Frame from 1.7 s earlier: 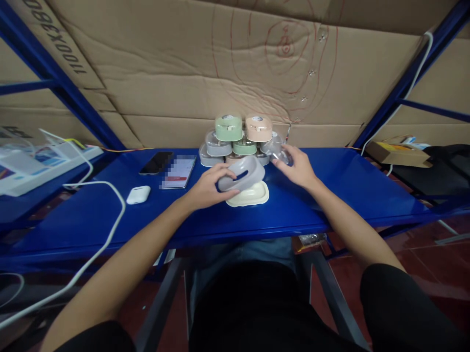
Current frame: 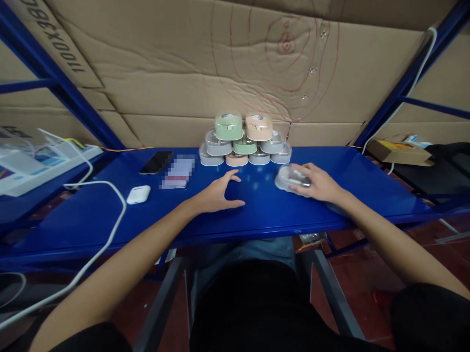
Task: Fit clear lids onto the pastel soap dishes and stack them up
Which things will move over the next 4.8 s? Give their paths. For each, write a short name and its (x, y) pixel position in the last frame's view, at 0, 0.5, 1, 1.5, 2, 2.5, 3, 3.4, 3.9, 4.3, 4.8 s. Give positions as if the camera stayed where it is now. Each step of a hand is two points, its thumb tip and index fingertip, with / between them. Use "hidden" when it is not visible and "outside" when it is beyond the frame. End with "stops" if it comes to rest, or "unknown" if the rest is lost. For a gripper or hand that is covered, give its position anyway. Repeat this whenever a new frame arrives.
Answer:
gray soap dish tray: (292, 181) (304, 153) stops
clear soap dish lid: (293, 175) (305, 148) stops
peach soap dish tray: (258, 129) (258, 129) (258, 129) (256, 127) (259, 146) (244, 190) (250, 189) (229, 166) (238, 170) (251, 190) (250, 188)
clear soap dish lid: (258, 120) (258, 120) (258, 120) (256, 119) (262, 138) (244, 185) (278, 161) (277, 170) (276, 170) (275, 165) (256, 169)
left hand: (244, 203)/(241, 171) (243, 202)/(241, 173) (243, 203)/(242, 174) (243, 203)/(243, 174) (242, 192)/(234, 161) (246, 206)/(243, 171) (245, 200)/(251, 193) (228, 174)/(226, 175) (234, 183)/(231, 177) (248, 206)/(245, 178) (248, 201)/(241, 172)
right hand: (289, 188)/(289, 166) (308, 140)/(313, 146) (302, 141)/(307, 142) (242, 125)/(260, 113) (268, 158)/(263, 133) (245, 206)/(237, 172) (273, 170)/(272, 162) (274, 183)/(271, 164) (272, 182)/(270, 164) (271, 178)/(270, 159) (256, 187)/(249, 159)

